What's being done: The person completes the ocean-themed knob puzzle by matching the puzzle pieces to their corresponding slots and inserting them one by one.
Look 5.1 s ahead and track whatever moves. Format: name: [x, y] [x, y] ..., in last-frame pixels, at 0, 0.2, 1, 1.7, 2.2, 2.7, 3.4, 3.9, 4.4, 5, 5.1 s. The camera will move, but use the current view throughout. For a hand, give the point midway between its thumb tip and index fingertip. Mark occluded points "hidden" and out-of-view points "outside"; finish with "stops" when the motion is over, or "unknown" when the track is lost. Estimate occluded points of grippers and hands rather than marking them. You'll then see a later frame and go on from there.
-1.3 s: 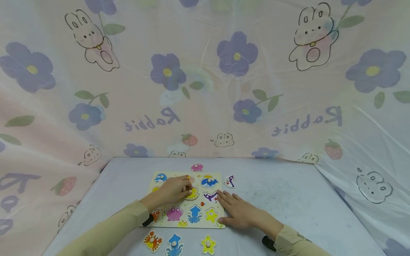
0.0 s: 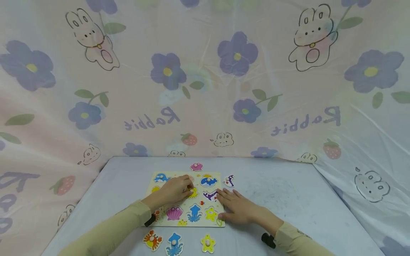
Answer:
purple shark puzzle piece: [229, 181] [229, 181] [229, 180] [228, 180] [229, 180] [217, 184] [209, 194] stops
left hand: [194, 193] [191, 191] [150, 192] [150, 198] [150, 198] [150, 199] [150, 199] [150, 199] [150, 198] [152, 220] [154, 227]
right hand: [218, 206] [220, 198] [230, 180] [228, 181] [228, 179] [219, 187] [212, 199] [211, 201] [212, 199] [221, 198] [222, 199]

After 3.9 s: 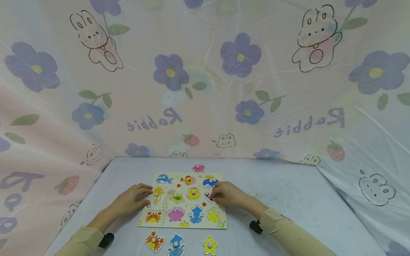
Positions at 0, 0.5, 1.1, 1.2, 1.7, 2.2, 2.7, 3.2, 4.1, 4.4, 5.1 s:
orange crab puzzle piece: [154, 242] [154, 242] [154, 242] [154, 242] [155, 243] [156, 243] [156, 227] [155, 216] stops
left hand: [152, 199] [152, 199] [154, 220] [156, 228] [157, 243] [157, 244] [157, 230] [155, 218] [155, 218] [159, 214] [183, 177]
right hand: [213, 202] [214, 201] [223, 200] stops

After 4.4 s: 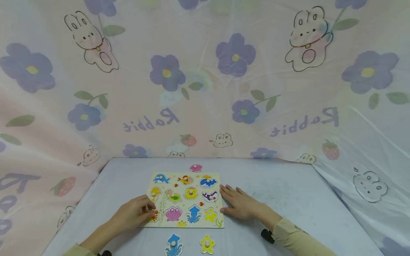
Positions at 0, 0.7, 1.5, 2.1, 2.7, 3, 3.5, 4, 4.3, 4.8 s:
pink sea creature puzzle piece: [196, 168] [196, 168] [197, 168] [197, 168] [196, 166] [192, 172] [181, 194] [173, 211] stops
left hand: [156, 214] [180, 177] [196, 167] [197, 168] [196, 166] [193, 173] [180, 195] [173, 211] [174, 215] [174, 215]

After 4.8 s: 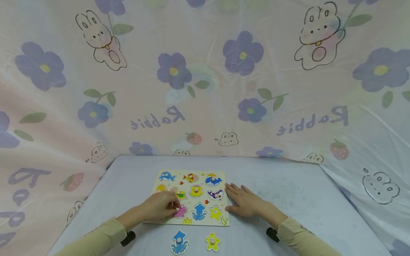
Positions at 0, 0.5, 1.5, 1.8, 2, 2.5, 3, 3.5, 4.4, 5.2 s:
blue squid puzzle piece: [179, 242] [179, 242] [179, 242] [180, 243] [180, 243] [189, 227] [198, 212] [200, 212] [200, 212] [200, 208]
left hand: [180, 212] [180, 211] [184, 244] [185, 245] [184, 245] [191, 229] [200, 213] [202, 213] [208, 215] [217, 241]

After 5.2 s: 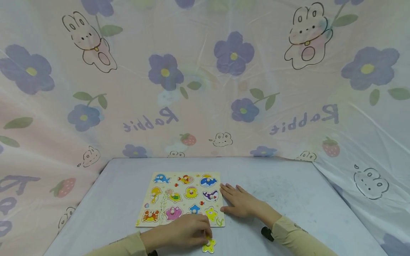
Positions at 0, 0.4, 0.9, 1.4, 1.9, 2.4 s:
yellow starfish puzzle piece: [208, 245] [209, 245] [210, 235] [211, 213] stops
left hand: [212, 243] [212, 247] [213, 236] [212, 215] stops

